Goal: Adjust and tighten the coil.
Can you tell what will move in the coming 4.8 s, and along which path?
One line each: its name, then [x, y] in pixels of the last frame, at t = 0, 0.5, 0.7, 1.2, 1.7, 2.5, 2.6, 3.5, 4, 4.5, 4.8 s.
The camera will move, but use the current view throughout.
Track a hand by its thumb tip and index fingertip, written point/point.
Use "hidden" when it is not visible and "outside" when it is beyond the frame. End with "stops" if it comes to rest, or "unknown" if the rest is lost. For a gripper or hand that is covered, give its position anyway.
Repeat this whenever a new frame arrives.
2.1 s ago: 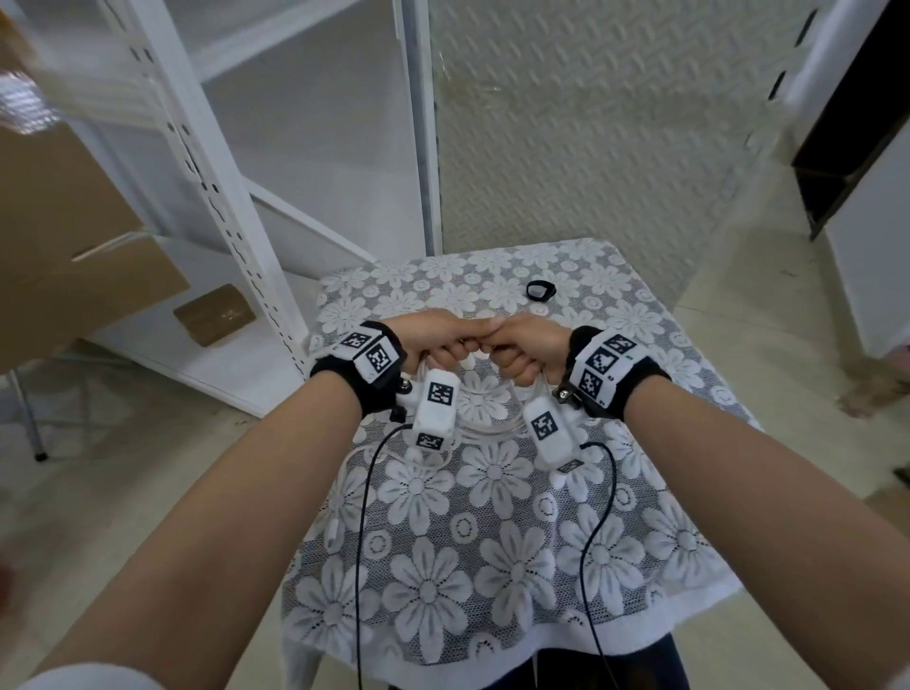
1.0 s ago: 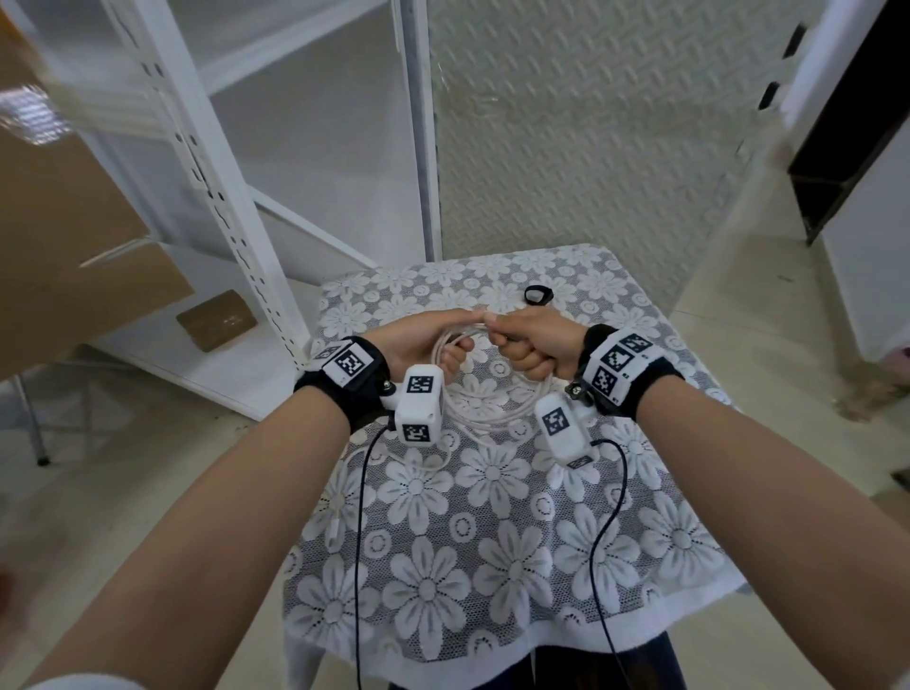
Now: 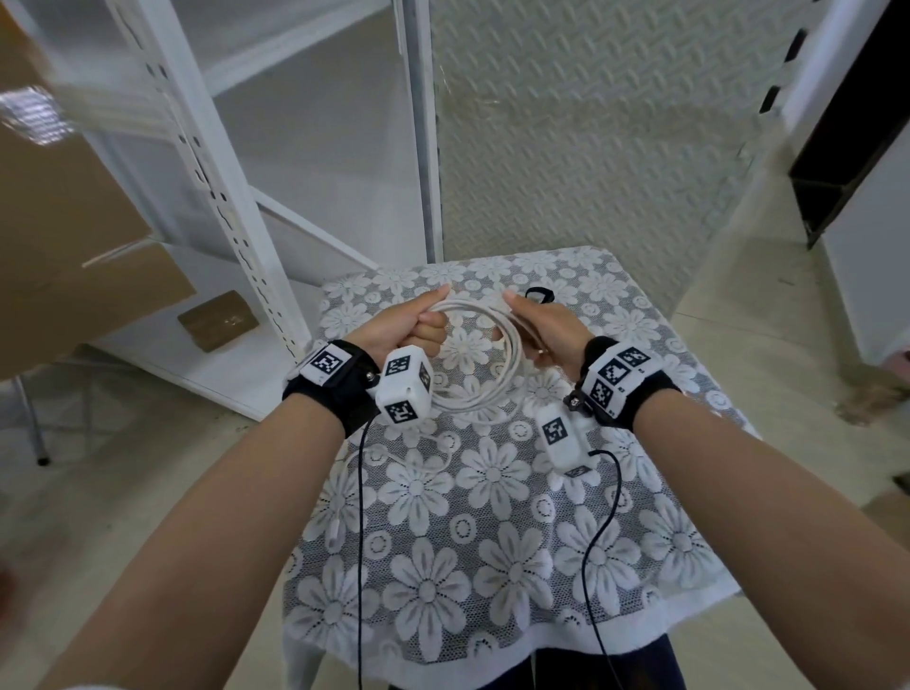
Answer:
white coiled cable: [472, 356] [472, 364] [477, 386] [473, 376] [474, 344] [475, 336] [474, 339] [480, 358] [475, 343] [476, 332] [480, 336]
left hand: [449, 286]/[420, 318] [456, 295]/[425, 326] [470, 314]/[438, 341] [456, 308]/[427, 337] [440, 284]/[420, 319] [438, 291]/[420, 324] [444, 295]/[424, 330] [466, 311]/[429, 337] [454, 287]/[419, 323] [449, 285]/[424, 329] [456, 290]/[430, 330]
right hand: [499, 290]/[495, 340] [504, 281]/[509, 305] [520, 250]/[518, 277] [555, 255]/[548, 282] [503, 286]/[498, 329] [497, 272]/[509, 314] [493, 281]/[515, 316] [540, 268]/[524, 287] [504, 287]/[478, 320] [481, 287]/[508, 301] [488, 283]/[503, 306]

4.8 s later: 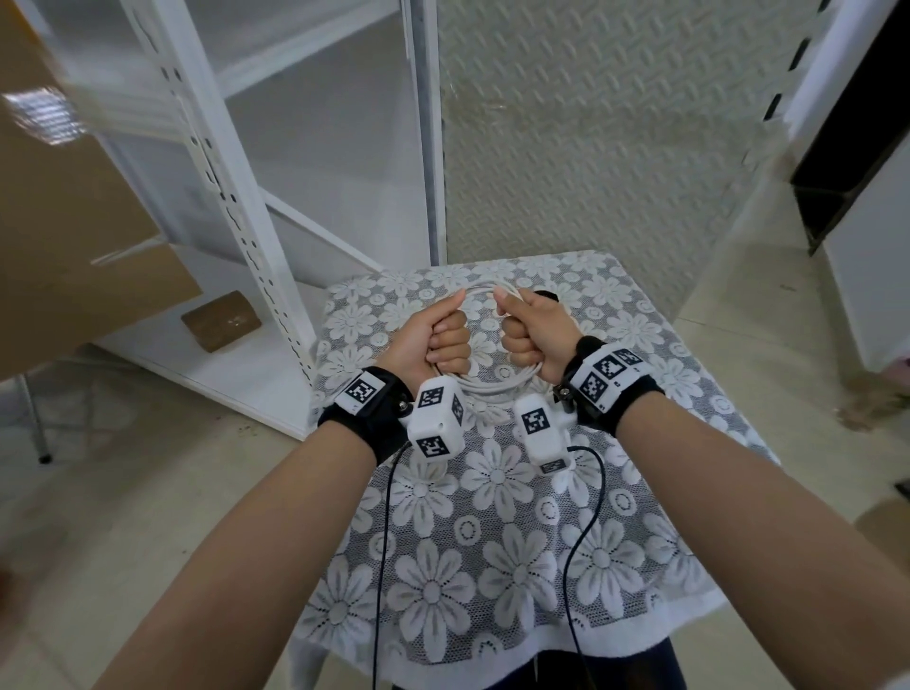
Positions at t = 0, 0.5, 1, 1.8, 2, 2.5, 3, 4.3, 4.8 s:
white coiled cable: [486, 339] [489, 361] [484, 334] [490, 355] [490, 386] [488, 377] [477, 354] [485, 332] [489, 373]
left hand: [463, 292]/[438, 332] [485, 300]/[453, 326] [435, 271]/[429, 314] [474, 295]/[442, 330] [486, 304]/[463, 341] [475, 309]/[448, 337] [454, 293]/[433, 323] [452, 268]/[431, 306] [490, 302]/[459, 326]
right hand: [495, 286]/[510, 308] [483, 304]/[500, 320] [512, 277]/[496, 320] [500, 294]/[510, 322] [479, 314]/[499, 339] [497, 294]/[498, 315] [479, 308]/[482, 307] [488, 302]/[494, 311] [474, 332]/[482, 326]

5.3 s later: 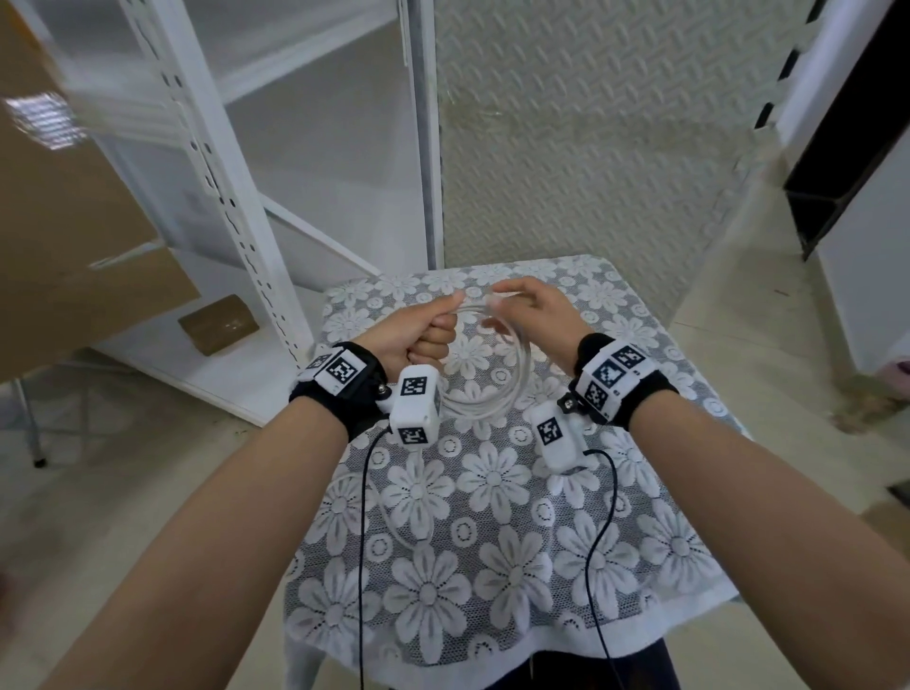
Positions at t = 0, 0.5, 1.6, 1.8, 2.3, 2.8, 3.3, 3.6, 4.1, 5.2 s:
white coiled cable: [481, 359] [472, 351] [468, 345] [470, 346] [479, 344] [476, 353] [477, 363] [479, 352] [479, 348] [483, 373]
left hand: [463, 292]/[434, 320] [451, 284]/[422, 314] [442, 280]/[418, 309] [445, 280]/[421, 311] [449, 282]/[425, 313] [453, 288]/[437, 321] [458, 304]/[454, 330] [450, 297]/[449, 316] [444, 292]/[445, 317] [476, 291]/[480, 340]
right hand: [484, 305]/[489, 293] [505, 298]/[500, 310] [498, 296]/[494, 308] [490, 329]/[495, 310] [501, 321]/[496, 311] [500, 325]/[501, 316] [496, 332]/[491, 321] [492, 311]/[479, 307] [488, 310]/[470, 297] [470, 326]/[465, 330]

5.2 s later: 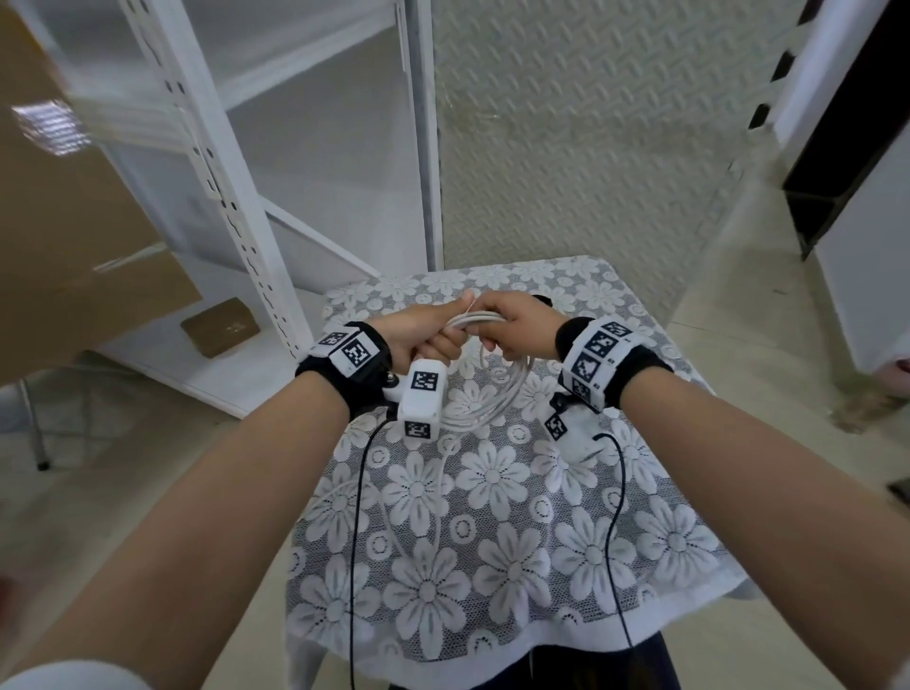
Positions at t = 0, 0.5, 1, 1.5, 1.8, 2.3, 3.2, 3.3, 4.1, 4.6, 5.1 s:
white coiled cable: [481, 371] [482, 343] [483, 362] [481, 333] [480, 333] [485, 337] [488, 335] [489, 324] [461, 300] [437, 313] [473, 312]
left hand: [473, 291]/[477, 338] [452, 274]/[439, 316] [489, 279]/[474, 322] [464, 265]/[443, 294] [462, 264]/[448, 298] [466, 271]/[459, 300] [467, 271]/[460, 296] [458, 265]/[455, 289] [412, 245]/[418, 270] [389, 265]/[395, 289] [423, 261]/[430, 286]
right hand: [468, 325]/[462, 329] [487, 299]/[489, 314] [474, 315]/[478, 330] [486, 303]/[494, 317] [489, 299]/[496, 318] [492, 301]/[497, 321] [489, 289]/[486, 309] [512, 269]/[484, 305] [513, 284]/[500, 288] [521, 311]/[518, 316] [518, 267]/[492, 305]

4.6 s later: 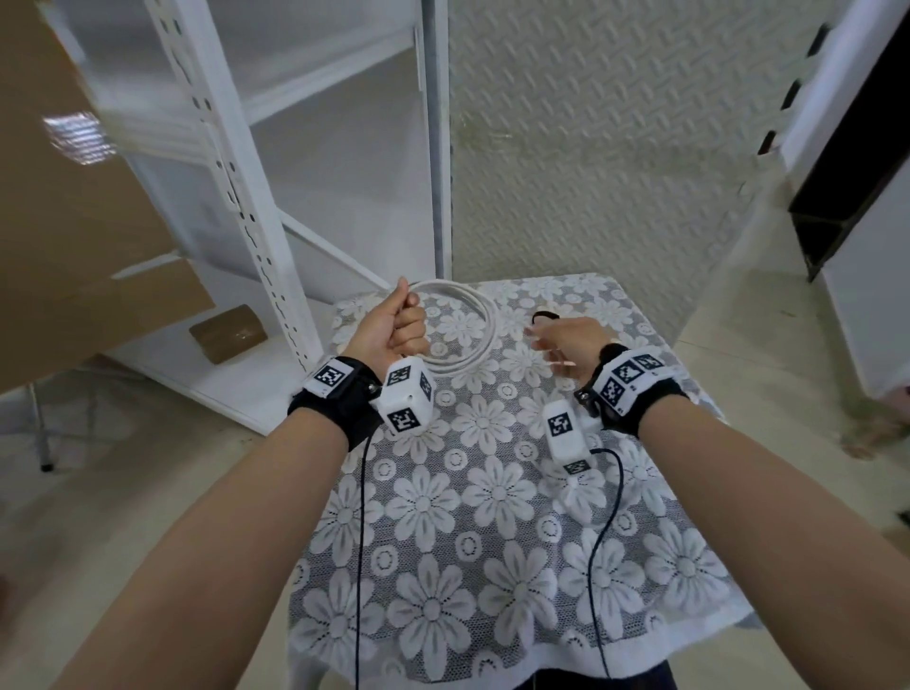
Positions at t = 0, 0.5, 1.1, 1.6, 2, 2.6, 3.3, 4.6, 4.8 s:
white coiled cable: [448, 329] [485, 329] [497, 325] [497, 343] [493, 321] [478, 295] [482, 296] [492, 347] [494, 352]
left hand: [403, 280]/[408, 304] [437, 277]/[443, 302] [453, 282]/[465, 304] [475, 293]/[467, 318] [453, 282]/[462, 300] [424, 269]/[443, 285] [433, 267]/[449, 287] [491, 305]/[465, 317] [490, 316]/[453, 325]
right hand: [531, 329]/[528, 333] [531, 285]/[503, 322] [522, 285]/[540, 302] [512, 292]/[530, 305] [514, 282]/[517, 296] [509, 287]/[501, 300] [501, 294]/[498, 303] [492, 307]/[509, 309] [491, 315]/[507, 318]

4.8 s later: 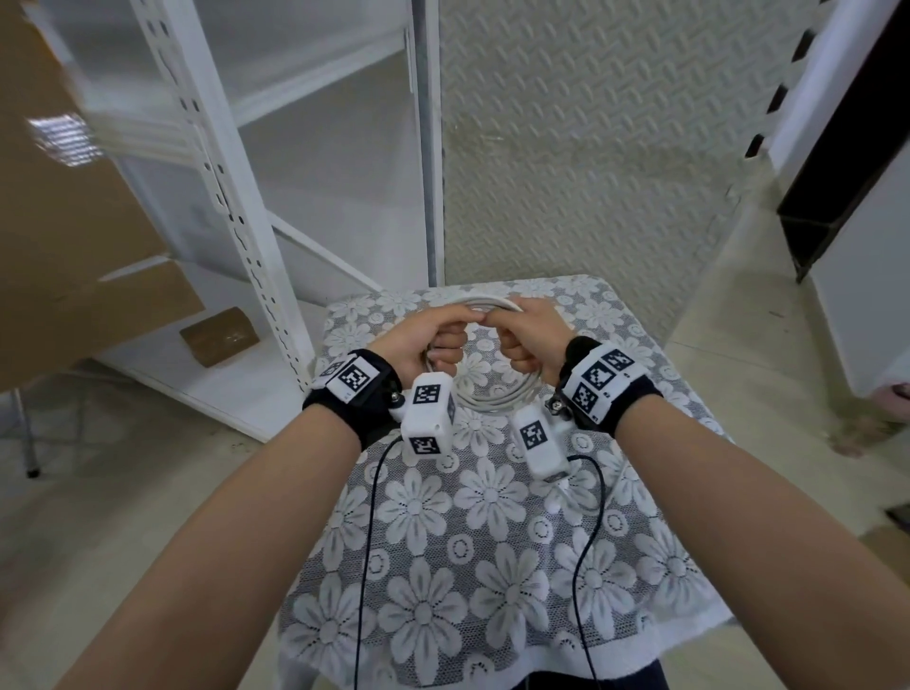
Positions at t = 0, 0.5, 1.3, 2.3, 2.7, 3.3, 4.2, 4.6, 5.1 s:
white coiled cable: [485, 354] [491, 369] [491, 390] [488, 393] [488, 388] [488, 406] [476, 341] [484, 322] [492, 361]
left hand: [480, 318]/[443, 327] [483, 296]/[450, 334] [510, 321]/[504, 362] [505, 339]/[495, 361] [495, 335]/[495, 355] [489, 338]/[491, 365] [453, 270]/[433, 310] [440, 263]/[439, 311] [472, 294]/[462, 333]
right hand: [481, 317]/[498, 320] [475, 336]/[492, 331] [469, 359]/[475, 350] [473, 362]/[483, 279] [473, 360]/[473, 306] [456, 370]/[475, 377] [491, 307]/[497, 323] [505, 287]/[512, 303] [492, 311]/[514, 325]

